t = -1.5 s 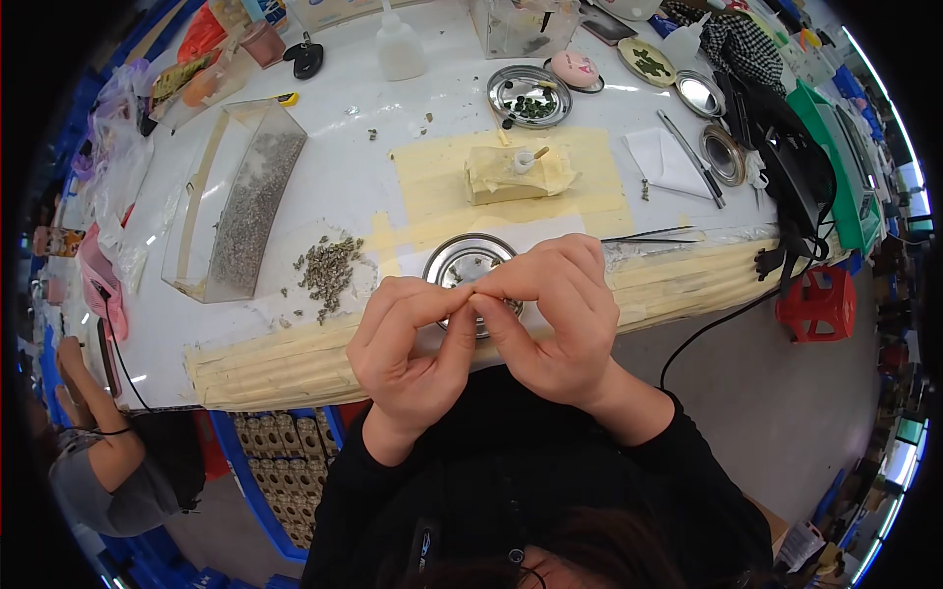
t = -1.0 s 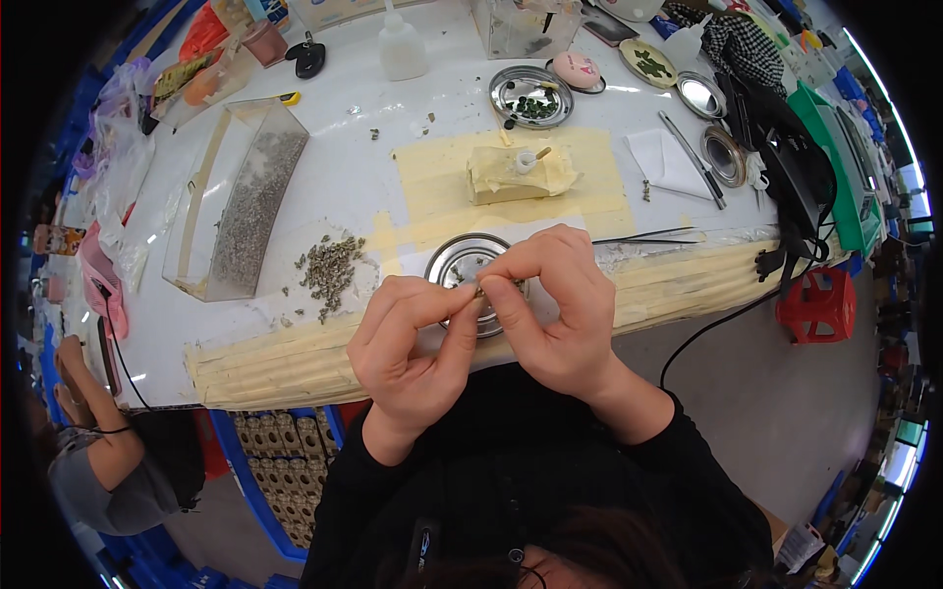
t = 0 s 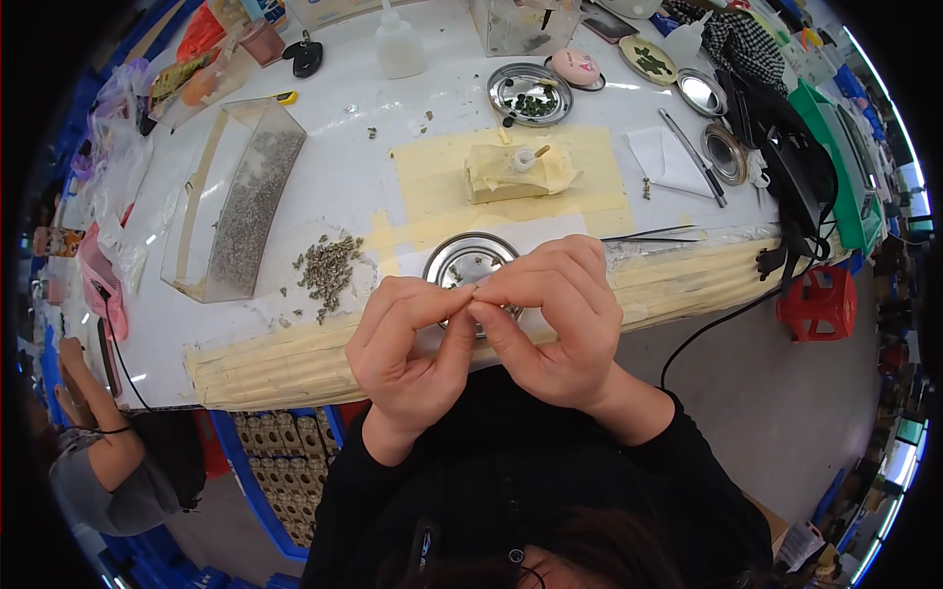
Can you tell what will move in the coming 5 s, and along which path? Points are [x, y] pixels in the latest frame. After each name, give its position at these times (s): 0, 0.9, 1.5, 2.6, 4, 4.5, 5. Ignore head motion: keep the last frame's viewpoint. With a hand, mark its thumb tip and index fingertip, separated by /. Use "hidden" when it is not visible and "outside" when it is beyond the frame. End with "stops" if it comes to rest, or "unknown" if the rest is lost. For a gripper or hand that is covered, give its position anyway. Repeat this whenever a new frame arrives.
right hand: [477, 296]/[492, 298] [478, 292]/[487, 281] [482, 292]/[485, 286] [500, 290]/[496, 279] [488, 295]/[497, 291] stops

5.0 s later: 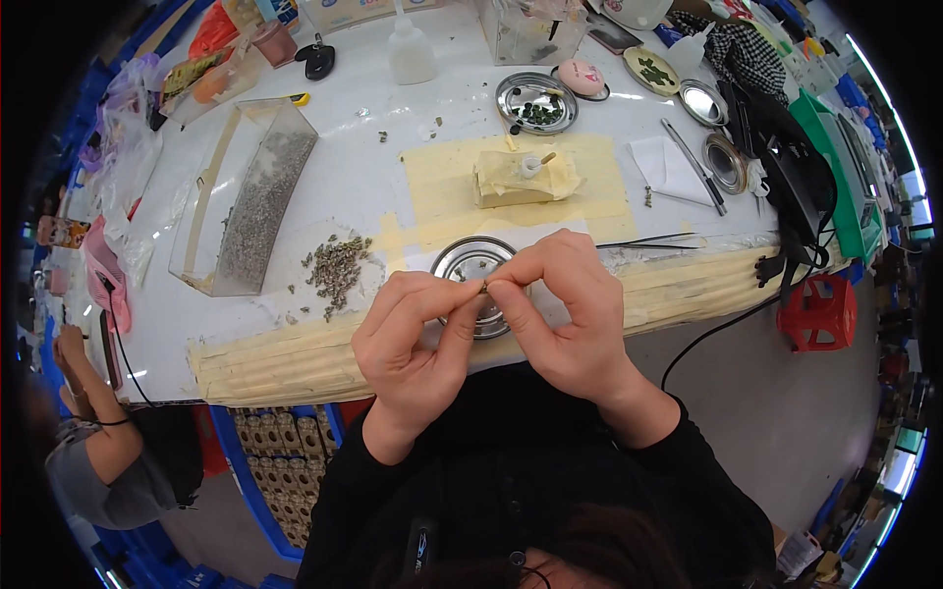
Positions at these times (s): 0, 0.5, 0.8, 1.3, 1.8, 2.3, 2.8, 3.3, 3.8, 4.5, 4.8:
right hand: [493, 292]/[502, 289] [492, 290]/[500, 288] [497, 280]/[503, 282] [492, 285]/[502, 286] [492, 299]/[500, 291] [493, 298]/[501, 295] [493, 290]/[503, 287] [491, 295]/[498, 282] [501, 287]/[496, 270] stops

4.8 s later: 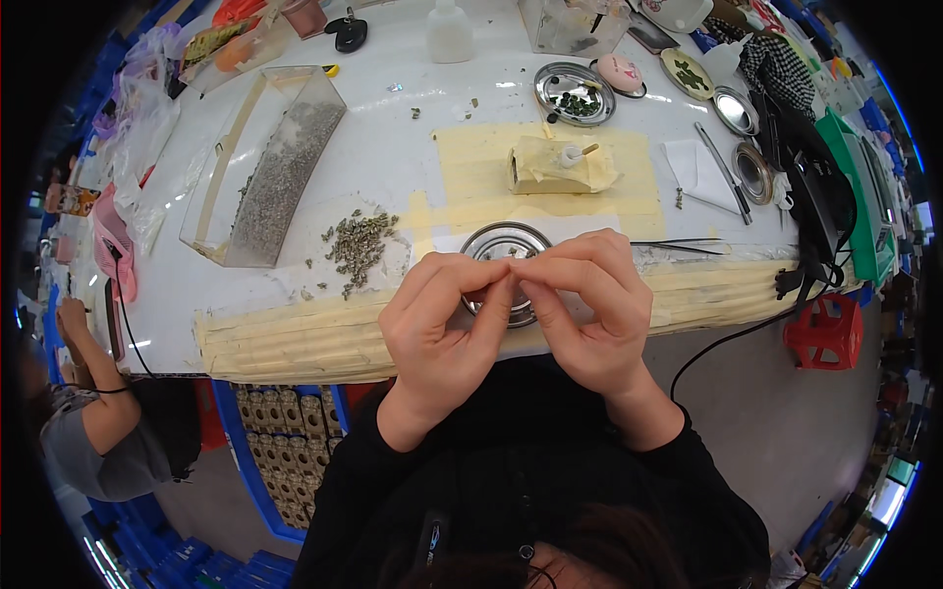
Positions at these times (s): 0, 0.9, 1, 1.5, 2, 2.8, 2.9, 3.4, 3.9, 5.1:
right hand: [528, 280]/[522, 263] [526, 277]/[527, 265] [525, 280]/[528, 266] [531, 281]/[535, 268] [532, 275]/[532, 260] [530, 279]/[530, 264] [529, 283]/[528, 267] [537, 272]/[536, 256] [552, 263]/[550, 251] [555, 265]/[555, 253]

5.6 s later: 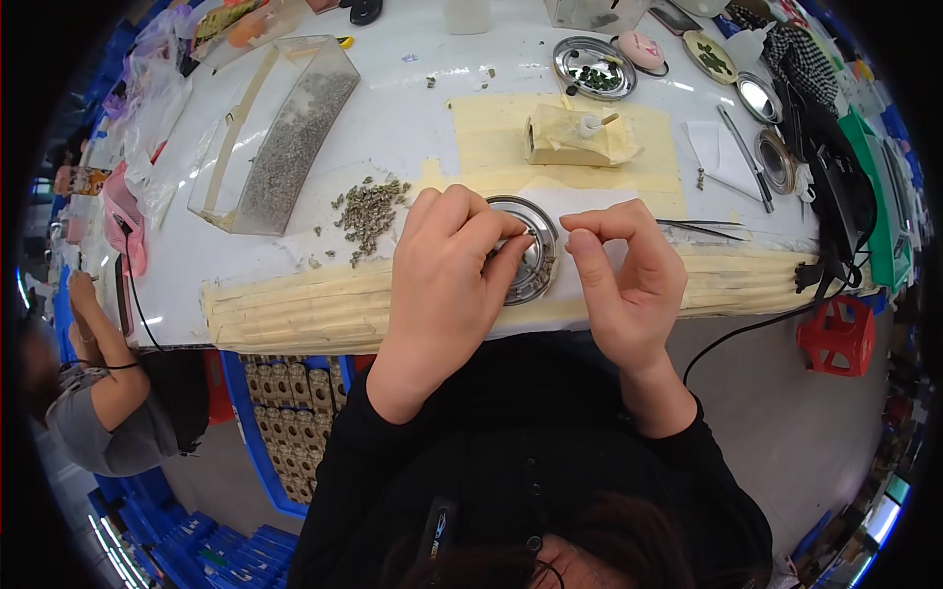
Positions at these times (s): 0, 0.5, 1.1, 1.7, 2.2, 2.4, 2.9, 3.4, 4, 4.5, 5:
small metal jewelry piece: [530, 236] [477, 217] [539, 243] [526, 249] [526, 251] [531, 245] [529, 256] [525, 238] [525, 227] stops
thin glue applicator with tan handle: [610, 118] [610, 118] [610, 118] [610, 118] [610, 118] [610, 118] [610, 118] [610, 118] [609, 121] [608, 198] [597, 195]
left hand: [518, 242]/[512, 232] [465, 215]/[467, 209] [514, 259]/[516, 234] [515, 266]/[510, 247] [516, 262]/[509, 246] [518, 260]/[512, 242] [515, 261]/[509, 249] [511, 246]/[505, 234] [509, 238]/[502, 220] [516, 236]/[510, 218] [516, 232]/[513, 216]
right hand: [568, 236]/[571, 227] [547, 251]/[556, 236] [537, 248]/[540, 233] [530, 259]/[524, 235] [531, 251]/[539, 239] [536, 257]/[538, 244] [536, 255]/[530, 244] [569, 228]/[566, 211] [621, 128]/[629, 117] [607, 198]/[607, 188] [598, 193]/[595, 188]

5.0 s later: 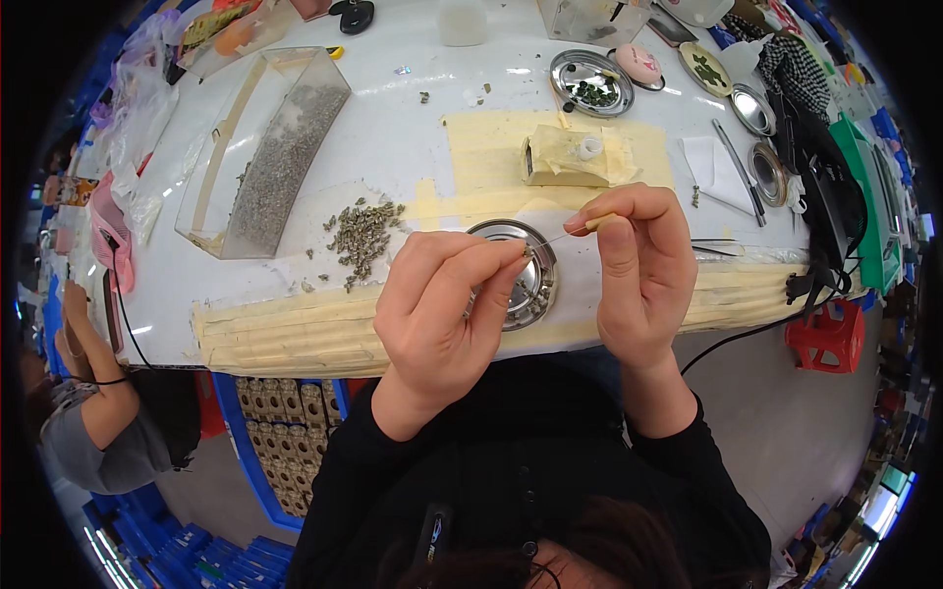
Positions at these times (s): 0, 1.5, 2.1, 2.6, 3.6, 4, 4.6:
small metal jewelry piece: [529, 252] [527, 260] [530, 264] [530, 265] [535, 270] [532, 258] [531, 262]
thin glue applicator with tan handle: [597, 222] [610, 142] stops
left hand: [513, 257]/[511, 242] [513, 263]/[510, 251] [518, 272]/[514, 256] [515, 273]/[511, 257] [519, 277]/[519, 263] stops
right hand: [598, 219]/[593, 212] [538, 260]/[538, 253] [532, 265]/[533, 261] [530, 266]/[533, 265] [533, 274]/[543, 272] [543, 254]/[552, 254] [539, 261]/[546, 260]

